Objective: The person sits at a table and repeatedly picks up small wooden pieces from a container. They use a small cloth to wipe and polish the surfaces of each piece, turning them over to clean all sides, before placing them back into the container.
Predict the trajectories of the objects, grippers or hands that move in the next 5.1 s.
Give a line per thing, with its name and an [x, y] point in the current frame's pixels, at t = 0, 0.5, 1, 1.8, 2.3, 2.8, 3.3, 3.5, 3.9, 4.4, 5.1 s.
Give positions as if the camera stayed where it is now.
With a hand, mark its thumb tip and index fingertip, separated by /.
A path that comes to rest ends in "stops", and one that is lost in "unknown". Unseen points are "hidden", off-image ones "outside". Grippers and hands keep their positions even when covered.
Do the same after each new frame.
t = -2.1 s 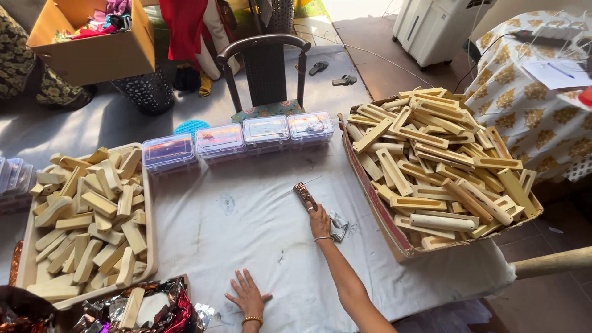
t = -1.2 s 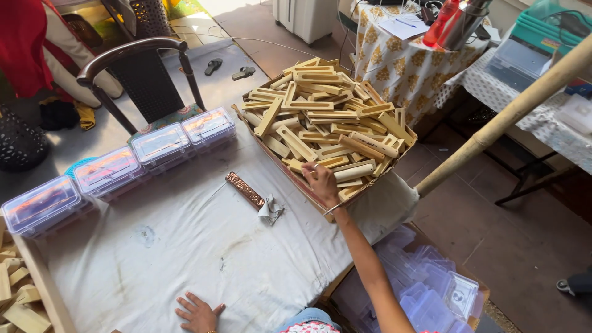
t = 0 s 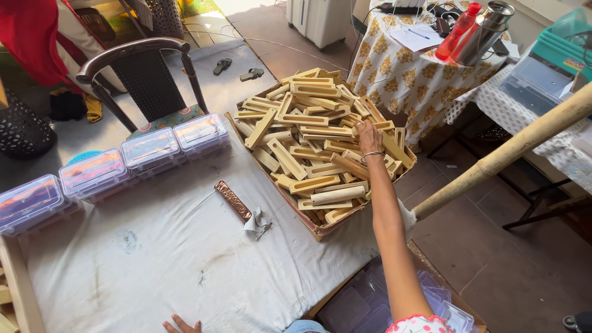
small grey-white cloth: [256, 225] [256, 225] [256, 225] [256, 225] [256, 225] [256, 225] [257, 233] [254, 253] [243, 267] [209, 279] [196, 302]
slotted pale wooden piece: hidden hidden hidden [324, 138] [212, 313] [197, 309] [187, 314] [186, 312] [187, 312] [198, 300] [203, 296]
slotted pale wooden piece: hidden [361, 92] [340, 102] [331, 129] [182, 301] [178, 254] [173, 269] stops
right hand: [363, 129]/[357, 122] [365, 86]/[379, 83] [326, 108]/[343, 109] [323, 135]/[335, 124] [207, 290]/[212, 278] [209, 263]/[196, 258] [263, 244]/[262, 237] [260, 263]/[259, 256] [234, 291]/[248, 263] [216, 288]/[210, 275] [198, 308]/[192, 298]

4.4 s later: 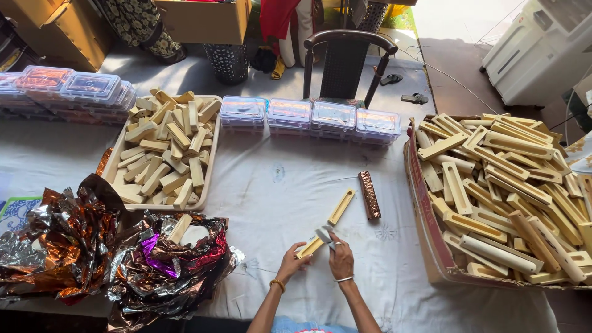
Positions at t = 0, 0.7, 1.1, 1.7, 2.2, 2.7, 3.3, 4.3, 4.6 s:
small grey-white cloth: [327, 235] [306, 246] [329, 229] [307, 247] [303, 249] [323, 235] [315, 238] [325, 232] [304, 243]
right hand: [333, 246]/[333, 232] [309, 251]/[309, 241] [333, 235]/[332, 229] [306, 257]/[305, 247] [303, 253]/[307, 249] [313, 245]/[316, 242] [303, 246]/[309, 246] [313, 243]/[315, 238] [303, 255]/[305, 245]

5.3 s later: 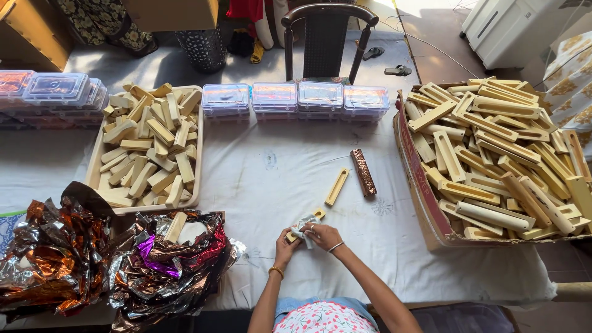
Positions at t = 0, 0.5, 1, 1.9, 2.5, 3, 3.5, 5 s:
small grey-white cloth: [304, 228] [298, 231] [317, 221] [320, 216] [302, 235] [322, 219] [296, 237] [321, 218]
right hand: [304, 232]/[302, 228] [293, 240]/[297, 234] [300, 231]/[305, 227] [312, 221]/[319, 218] [298, 240]/[299, 231] [307, 236]/[308, 218] [294, 252]/[290, 232] [313, 229]/[312, 218]

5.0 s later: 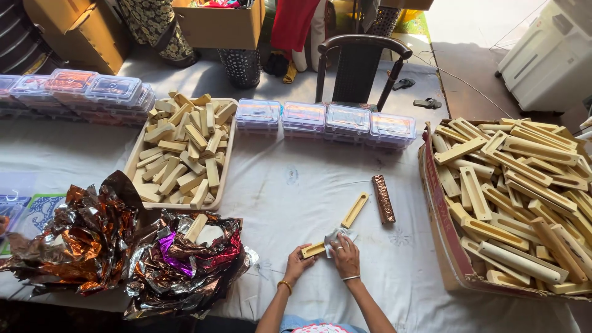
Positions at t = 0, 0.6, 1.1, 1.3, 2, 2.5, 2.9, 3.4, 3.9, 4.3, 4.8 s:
small grey-white cloth: [339, 240] [333, 239] [307, 247] [310, 245] [324, 236] [308, 250] [332, 237] [318, 245] [314, 251] [335, 249] [318, 255]
left hand: [314, 257]/[312, 242] [314, 258]/[311, 244] [292, 243]/[303, 242] [287, 245]/[304, 242] [299, 247]/[304, 244] [298, 243]/[302, 240] [298, 245]/[303, 242] [298, 246]/[303, 243] [299, 246]/[305, 243] stops
right hand: [330, 250]/[330, 238] [334, 255]/[320, 238] [303, 261]/[295, 246] [311, 259]/[303, 249] [323, 249]/[316, 243] [309, 256]/[304, 250] [327, 244]/[322, 238] [319, 251]/[316, 241] [312, 255]/[310, 247] [331, 250]/[328, 241] [315, 255]/[316, 242]

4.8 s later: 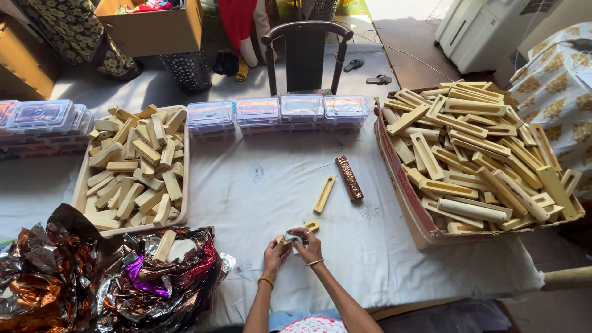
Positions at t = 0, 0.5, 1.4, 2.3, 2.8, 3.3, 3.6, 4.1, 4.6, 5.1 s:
small grey-white cloth: [295, 240] [318, 224] [310, 225] [297, 234] [304, 230] [309, 228] [312, 225] [321, 221] [320, 226] [323, 218]
slotted pale wooden piece: [299, 234] [297, 237] [295, 237] [292, 237] [295, 239] [303, 238] [305, 237] stops
left hand: [280, 238]/[283, 234] [288, 243]/[285, 233] [288, 246]/[282, 234] [289, 244]/[279, 232] [288, 248]/[285, 232] [301, 243]/[297, 242] [306, 240]/[303, 240] [307, 238]/[307, 239] [305, 236]/[304, 230] [308, 238]/[305, 238]
right hand: [292, 241]/[292, 229] [319, 230]/[309, 222] [316, 238]/[301, 223] [301, 235]/[291, 228] [313, 237]/[299, 225] [316, 232]/[311, 220] [321, 224]/[318, 216] [332, 216]/[324, 216] [330, 219]/[327, 218] [324, 221]/[326, 211]

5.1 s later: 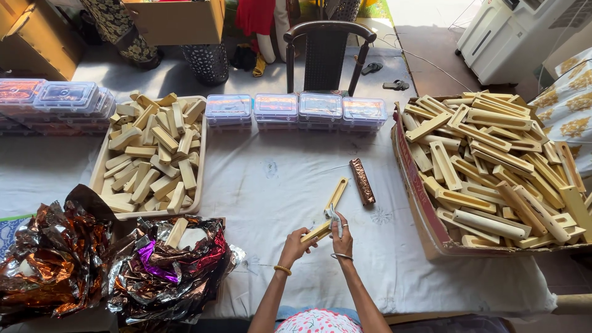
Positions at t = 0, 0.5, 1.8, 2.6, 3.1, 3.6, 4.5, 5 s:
small grey-white cloth: [333, 218] [336, 221] [339, 207] [332, 213] [337, 212] [333, 220] [322, 217] [338, 218]
slotted pale wooden piece: [316, 233] [310, 218] [326, 223] [324, 227] [325, 227] [326, 230] [322, 216] [324, 234]
left hand: [316, 237]/[313, 237] [308, 225]/[312, 230] [323, 238]/[319, 246] [324, 241]/[315, 248] [321, 242]/[315, 248] [321, 242]/[317, 249] [316, 232]/[319, 249] [314, 236]/[314, 253]
right hand: [334, 221]/[336, 211] [350, 221]/[335, 217] [348, 209]/[346, 202] [336, 208]/[333, 206] [343, 206]/[339, 205] [340, 213]/[334, 216] [332, 209]/[316, 210] [352, 201]/[341, 201]

